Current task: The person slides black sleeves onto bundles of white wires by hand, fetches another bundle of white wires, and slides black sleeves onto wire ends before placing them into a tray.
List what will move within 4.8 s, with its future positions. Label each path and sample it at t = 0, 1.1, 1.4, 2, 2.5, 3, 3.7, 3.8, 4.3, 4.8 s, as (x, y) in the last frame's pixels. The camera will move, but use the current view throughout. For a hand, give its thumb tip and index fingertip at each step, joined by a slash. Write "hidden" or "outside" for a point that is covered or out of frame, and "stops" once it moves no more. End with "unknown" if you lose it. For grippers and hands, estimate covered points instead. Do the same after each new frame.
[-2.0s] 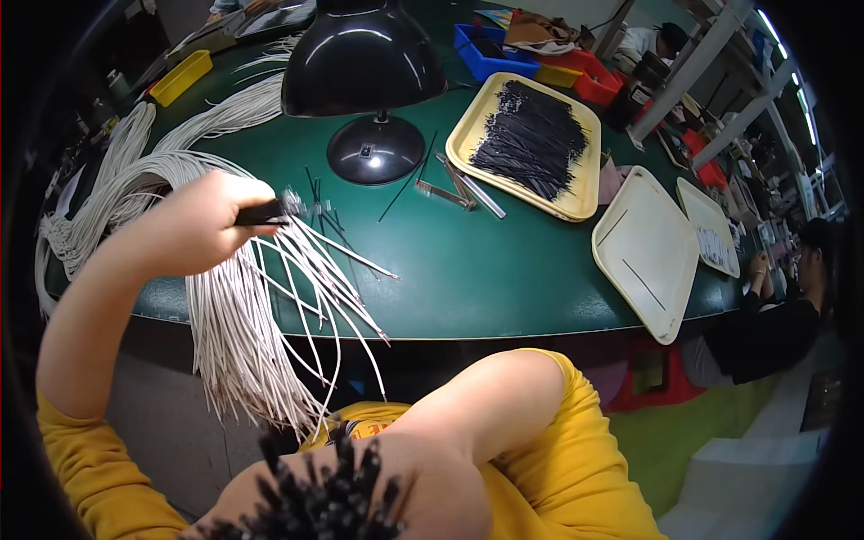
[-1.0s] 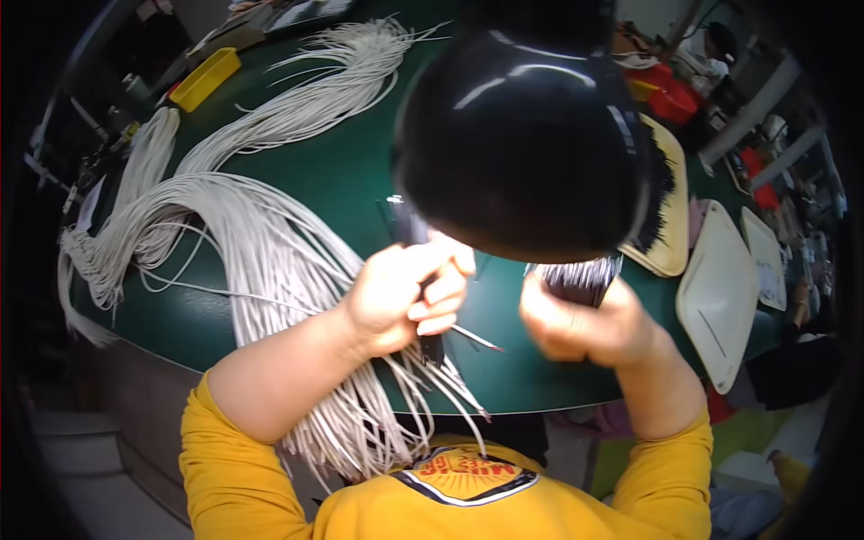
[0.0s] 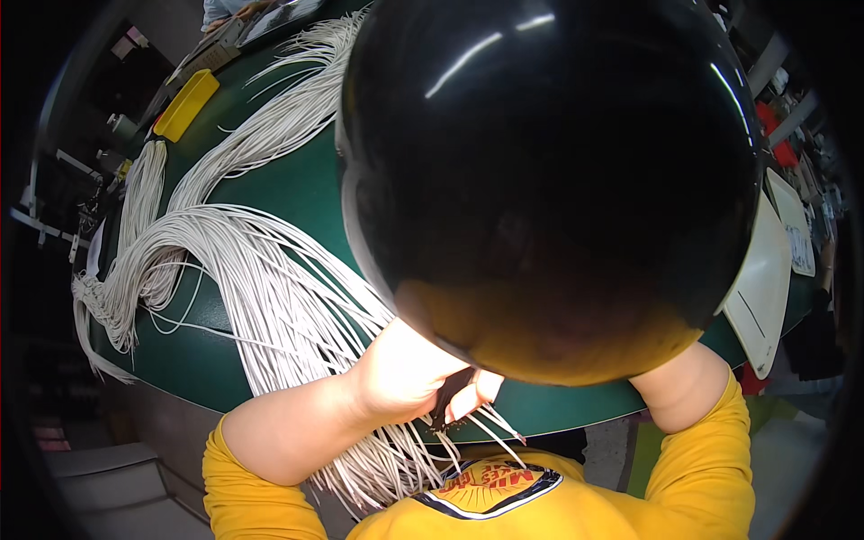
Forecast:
thin bundle of short black wires: (452, 390) (456, 402) (449, 410) (448, 410) (444, 413) (448, 390) (451, 385) (455, 392) (450, 409) (452, 407)
left hand: (478, 335)/(500, 357) (496, 339)/(530, 352) (503, 343)/(525, 367) (491, 329)/(501, 349) (498, 333)/(498, 366) (491, 329)/(493, 368) (483, 329)/(506, 355) (491, 324)/(513, 350) (495, 327)/(514, 352) (495, 333)/(505, 359)
right hand: (518, 308)/(510, 275) (528, 302)/(508, 260) (518, 285)/(507, 243) (542, 299)/(524, 273) (533, 289)/(531, 261) (547, 280)/(542, 282) (538, 290)/(528, 287) (535, 291)/(523, 292) (594, 276)/(581, 223) (530, 283)/(535, 275)

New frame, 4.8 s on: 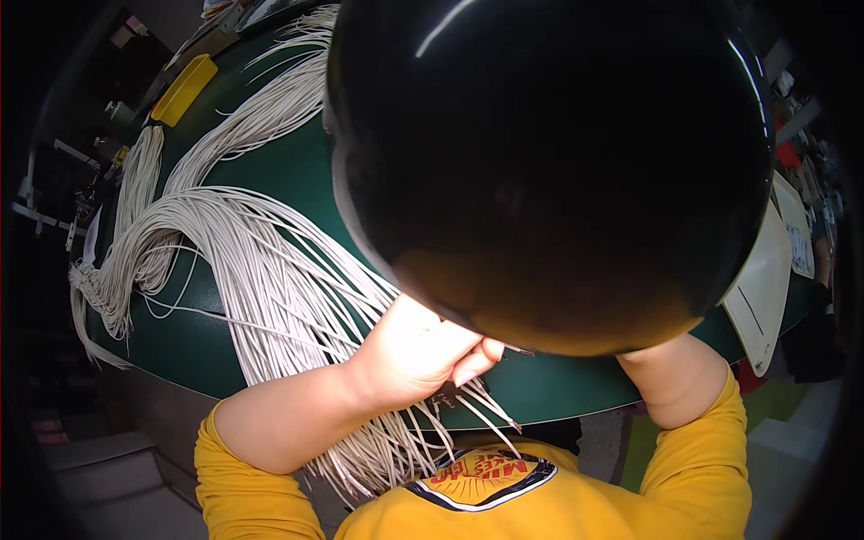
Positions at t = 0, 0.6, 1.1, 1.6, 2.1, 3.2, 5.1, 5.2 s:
thin bundle of short black wires: (447, 391) (457, 374) (457, 370) (453, 361) (457, 375) (449, 373) (454, 367) (454, 367)
thick bundle of short black wires: hidden (559, 372) (563, 363) (549, 363) (549, 354) (550, 364) hidden hidden
left hand: (493, 316)/(502, 343) (497, 314)/(498, 356) (480, 305)/(510, 326) (489, 305)/(505, 338) (498, 310)/(522, 333) (489, 309)/(509, 323) (484, 311)/(508, 339) (485, 310)/(507, 342)
right hand: (529, 265)/(535, 257) (542, 246)/(549, 273) (550, 284)/(556, 295) (558, 238)/(560, 274) (553, 244)/(537, 251) (516, 296)/(504, 286) (528, 288)/(519, 274) (535, 288)/(523, 271)

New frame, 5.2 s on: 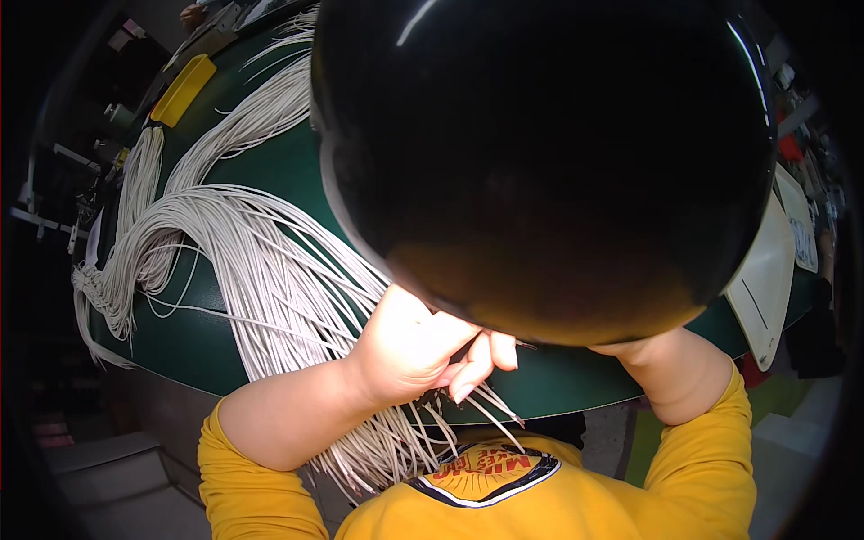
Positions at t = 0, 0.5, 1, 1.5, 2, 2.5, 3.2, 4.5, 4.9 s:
thin bundle of short black wires: (455, 360) (456, 370) (448, 356) (453, 361) (450, 366) (455, 372) (435, 347) (470, 298) (414, 259)
thick bundle of short black wires: hidden (537, 365) (548, 367) (555, 369) hidden hidden hidden hidden hidden
left hand: (486, 303)/(508, 335) (483, 299)/(510, 319) (461, 290)/(497, 334) (477, 296)/(499, 337) (484, 306)/(505, 338) (465, 285)/(495, 309) (472, 280)/(504, 316) (494, 272)/(505, 325) (453, 249)/(481, 285)
right hand: (535, 279)/(524, 262) (581, 208)/(548, 246) (574, 192)/(552, 199) (531, 267)/(523, 262) (532, 267)/(531, 276) (576, 221)/(597, 244) (625, 206)/(603, 203) (579, 190)/(562, 177) (529, 242)/(527, 233)

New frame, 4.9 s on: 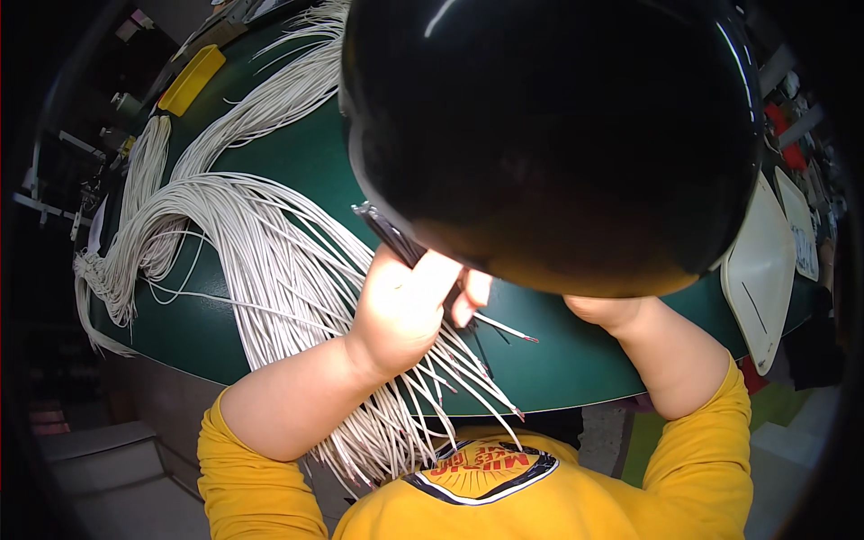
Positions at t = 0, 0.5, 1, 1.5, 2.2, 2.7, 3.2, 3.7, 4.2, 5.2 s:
thin bundle of short black wires: (405, 248) (464, 307) (363, 239) (393, 294) (440, 373) (444, 361) (447, 377) (448, 357) (451, 363) (446, 374)
left hand: (442, 238)/(469, 273) (510, 274)/(533, 294) (433, 249)/(449, 248) (503, 253)/(529, 276) (477, 291)/(462, 327) (485, 285)/(495, 320) (486, 271)/(503, 300) (484, 267)/(517, 279) (490, 276)/(516, 309) (484, 270)/(509, 292)
right hand: (515, 233)/(513, 224) (502, 246)/(503, 242) (584, 170)/(581, 213) (556, 201)/(553, 232) (539, 255)/(533, 244) (519, 255)/(510, 226) (525, 256)/(516, 251) (517, 254)/(509, 248) (553, 206)/(540, 227) (526, 256)/(514, 238)

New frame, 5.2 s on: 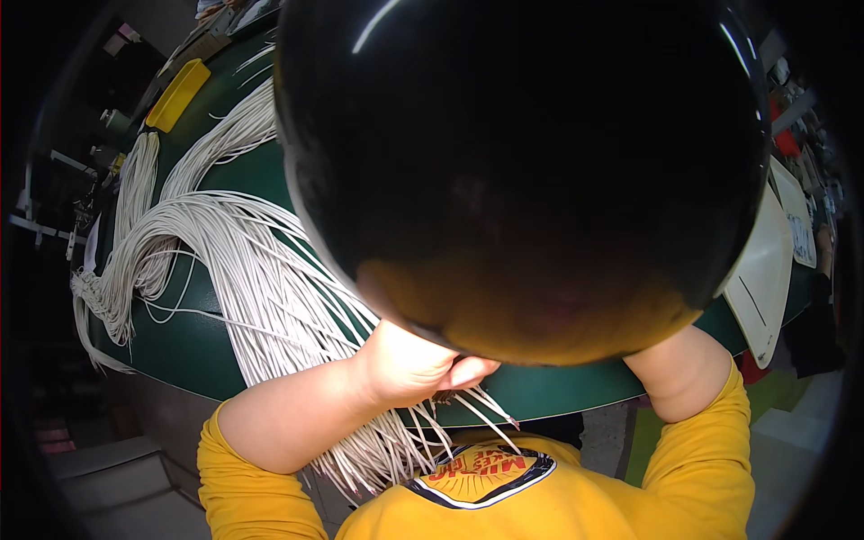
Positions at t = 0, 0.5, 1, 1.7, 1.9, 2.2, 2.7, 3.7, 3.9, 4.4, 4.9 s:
thin bundle of short black wires: (445, 393) (456, 382) (447, 379) (449, 379) (460, 378) (457, 381) (444, 383) (462, 364) (457, 361) (465, 385) (456, 384)
left hand: (485, 286)/(511, 307) (486, 290)/(516, 281) (477, 284)/(503, 303) (469, 284)/(509, 309) (482, 283)/(519, 312) (495, 295)/(519, 338) (484, 283)/(504, 302) (484, 286)/(511, 313) (485, 284)/(513, 310) (498, 291)/(529, 324) (513, 312)/(532, 327)
right hand: (529, 271)/(516, 252) (519, 260)/(514, 250) (513, 268)/(505, 265) (505, 271)/(503, 280) (541, 243)/(531, 270) (564, 204)/(553, 241) (547, 229)/(542, 253) (547, 227)/(530, 241) (534, 263)/(526, 262) (573, 203)/(556, 240) (511, 278)/(508, 287)

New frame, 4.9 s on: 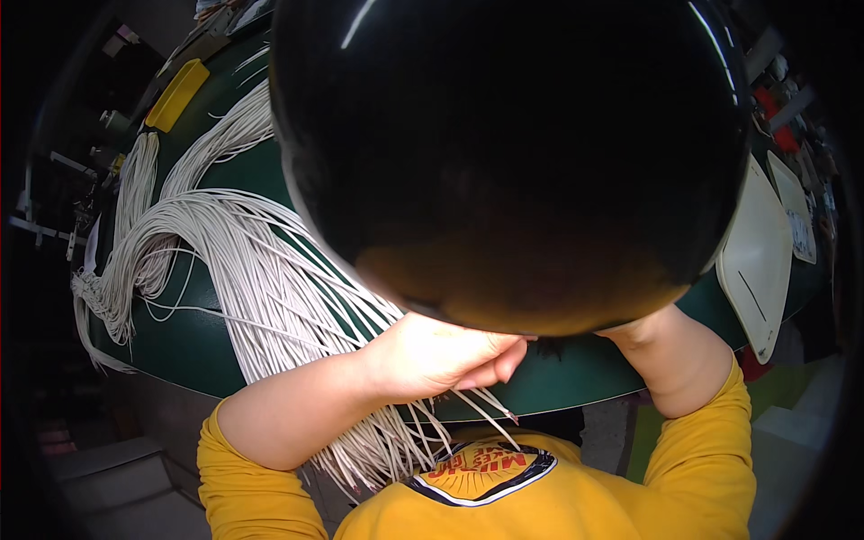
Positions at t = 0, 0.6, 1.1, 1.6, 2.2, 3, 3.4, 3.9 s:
thick bundle of short black wires: (547, 347) (550, 357) (548, 325) (600, 258) (550, 320) (465, 317) (471, 384) (464, 398)
left hand: (509, 304)/(529, 320) (472, 263)/(503, 291) (496, 276)/(519, 286) (513, 282)/(496, 199) (585, 351)/(601, 305) (507, 277)/(523, 312) (510, 312)/(530, 330) (511, 334)/(518, 329)
right hand: (507, 270)/(504, 279) (531, 251)/(526, 259) (531, 229)/(530, 258) (542, 272)/(549, 259) (512, 336)/(489, 296) (533, 232)/(502, 257) (515, 286)/(499, 255) (519, 292)/(500, 286)

